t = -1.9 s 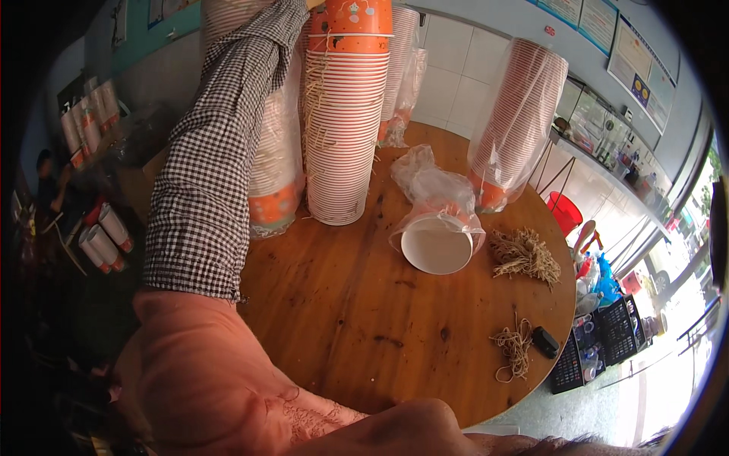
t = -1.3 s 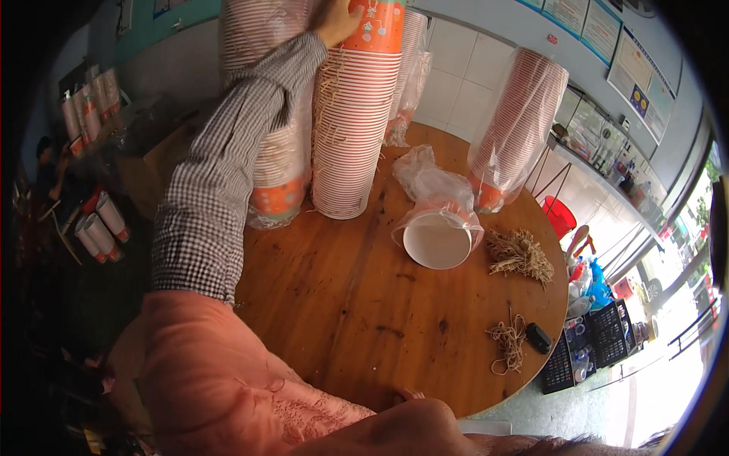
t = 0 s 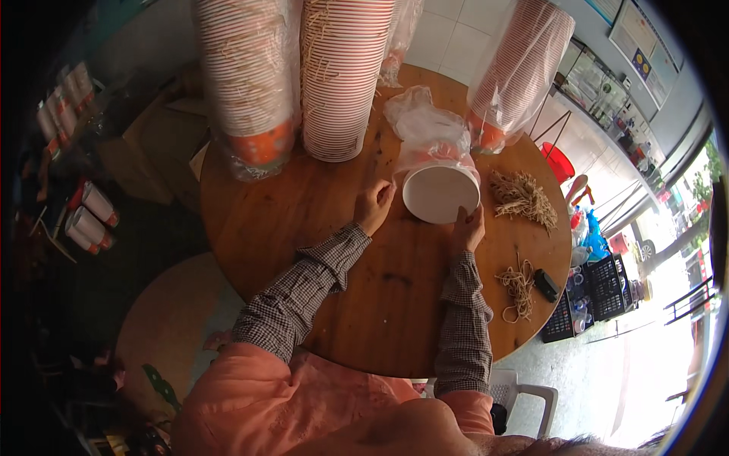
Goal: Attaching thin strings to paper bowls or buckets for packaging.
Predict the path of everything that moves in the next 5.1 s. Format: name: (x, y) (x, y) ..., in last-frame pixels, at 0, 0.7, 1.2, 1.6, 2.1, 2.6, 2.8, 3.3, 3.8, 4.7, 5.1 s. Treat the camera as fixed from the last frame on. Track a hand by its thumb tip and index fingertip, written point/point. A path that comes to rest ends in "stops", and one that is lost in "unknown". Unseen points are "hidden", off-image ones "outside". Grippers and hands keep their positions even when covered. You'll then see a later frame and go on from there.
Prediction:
orange printed paper bucket: (441, 193) (436, 186) (439, 185) (443, 195) (442, 201) (426, 204) (403, 209) (404, 197) (407, 192) (383, 232) (383, 232)
thin beige string: hidden hidden hidden hidden hidden hidden hidden hidden hidden (522, 284) (502, 285)
left hand: (398, 191)/(395, 191) (404, 184)/(397, 174) (407, 192)/(407, 177) (409, 195)/(405, 174) (411, 205)/(407, 177) (377, 213)/(379, 195) (358, 217)/(359, 207) (370, 205)/(367, 201) (360, 219)/(356, 205) (332, 211)/(332, 184) (407, 301)/(417, 304)
right hand: (464, 207)/(471, 206) (464, 202)/(472, 209) (465, 207)/(478, 191) (465, 217)/(479, 198) (473, 217)/(486, 197) (446, 252)/(471, 227) (424, 260)/(448, 228) (431, 230)/(433, 219) (429, 241)/(438, 236) (500, 276)/(502, 274) (456, 293)/(457, 287)

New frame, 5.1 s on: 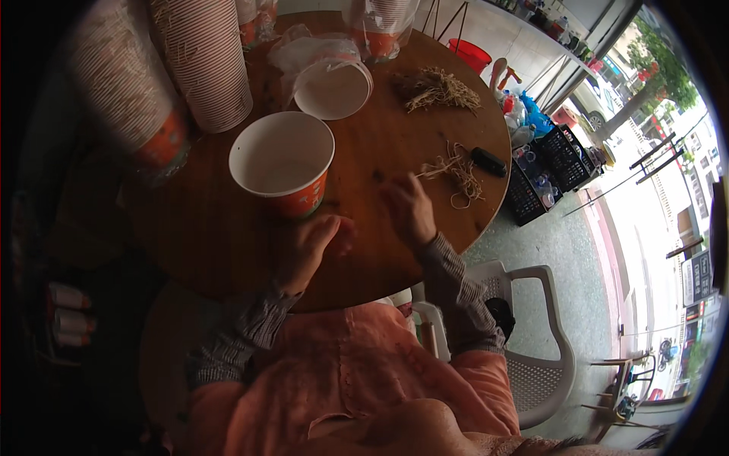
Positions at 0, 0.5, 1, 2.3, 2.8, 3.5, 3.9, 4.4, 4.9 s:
orange printed paper bucket: (284, 163) (284, 163) (284, 163) (284, 163) (282, 169) (282, 171) (281, 180) stops
thin beige string: (435, 170) (416, 200) (420, 206) (429, 202) (428, 207) (409, 210) (400, 216) (396, 217) (394, 214)
left hand: (335, 218)/(349, 219) (367, 232)/(372, 237) (347, 214)/(352, 233) (369, 209)/(366, 186) (270, 201)/(276, 182) (283, 192)/(288, 182) (311, 205)/(313, 195) (305, 202)/(313, 183) (307, 206)/(307, 199)
right hand: (390, 195)/(389, 189) (384, 235)/(378, 226) (382, 235)/(384, 232) (386, 220)/(385, 221) (381, 210)/(379, 211) (345, 225)/(346, 224) (328, 215)/(328, 210) (320, 215)/(324, 211) (317, 211)/(320, 208)

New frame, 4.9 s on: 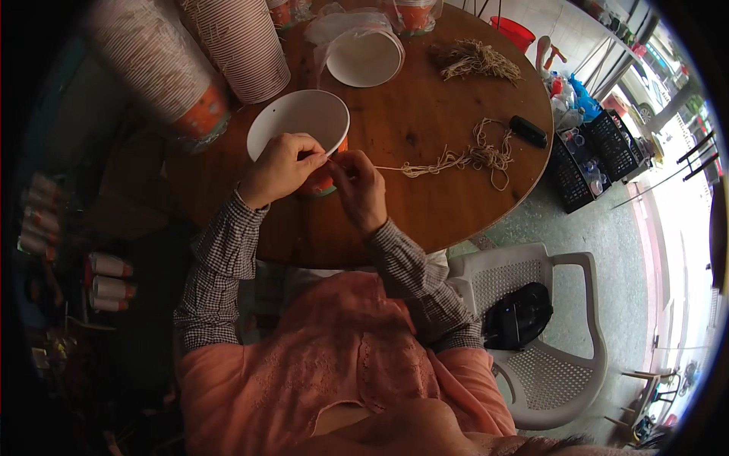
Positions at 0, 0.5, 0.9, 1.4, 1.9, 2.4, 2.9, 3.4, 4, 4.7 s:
orange printed paper bucket: (301, 136) (269, 141) (276, 142) (277, 144) (277, 166) (280, 198) (292, 205) (291, 212) (282, 222) (291, 216)
thin beige string: (415, 170) (379, 154) (391, 167) (393, 177) (327, 175) (319, 200) (353, 216) (304, 215) (287, 227) (313, 216)
left hand: (325, 159)/(326, 153) (295, 151)/(288, 150) (289, 141)/(284, 142) (297, 144)/(299, 131) (300, 151)/(305, 137) (299, 205)/(300, 193) (322, 225)/(323, 215) (277, 193)/(292, 190) (236, 188)/(252, 182) (287, 182)/(307, 177)
right hand: (337, 166)/(341, 164) (422, 125)/(422, 111) (332, 179)/(335, 166) (332, 178)/(334, 175) (325, 173)/(327, 156) (319, 201)/(320, 193) (365, 169)/(358, 165) (322, 230)/(322, 211) (312, 232)/(315, 226) (343, 236)/(341, 225)

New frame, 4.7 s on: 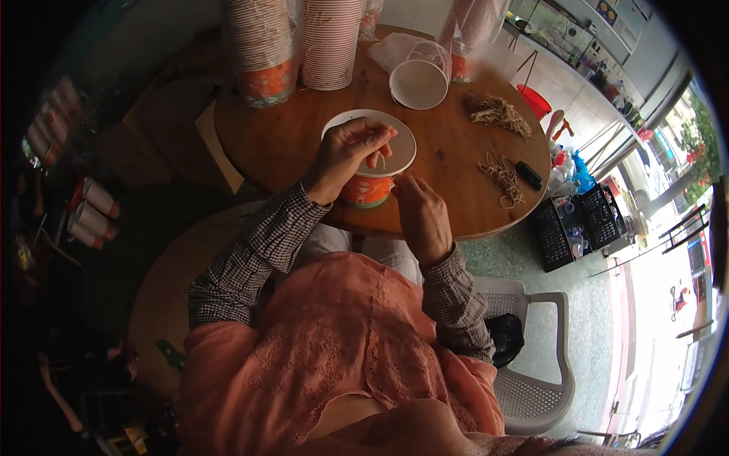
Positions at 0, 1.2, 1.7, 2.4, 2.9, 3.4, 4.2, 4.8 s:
orange printed paper bucket: (369, 158) (384, 166) (388, 167) (396, 171) stops
thin beige string: (384, 165) (421, 191) (424, 200) (436, 209) (427, 218) (432, 195) (424, 208) (427, 209)
left hand: (383, 130)/(393, 135) (420, 186)/(417, 174) (421, 183)/(420, 181) (424, 183)/(424, 189) (423, 180)/(422, 185) (428, 163)/(430, 171) (433, 173)/(434, 179) (427, 172)/(429, 170)
right hand: (397, 191)/(398, 182) (439, 152)/(441, 159) (436, 165)/(434, 165) (466, 173)/(460, 175) (452, 187)/(448, 185) (441, 188)/(444, 179) (438, 184)/(440, 171) (439, 180)/(441, 177)

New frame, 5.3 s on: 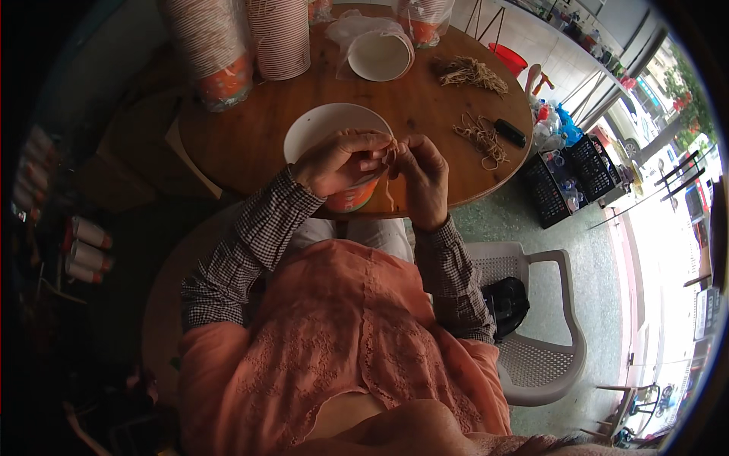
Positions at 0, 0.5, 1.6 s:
thin beige string: (387, 181) (396, 177) (390, 198)
left hand: (384, 135)/(393, 145) (393, 140)/(397, 147) (381, 137)/(377, 136)
right hand: (400, 147)/(395, 148) (408, 152)/(412, 140) (400, 170)/(395, 174)

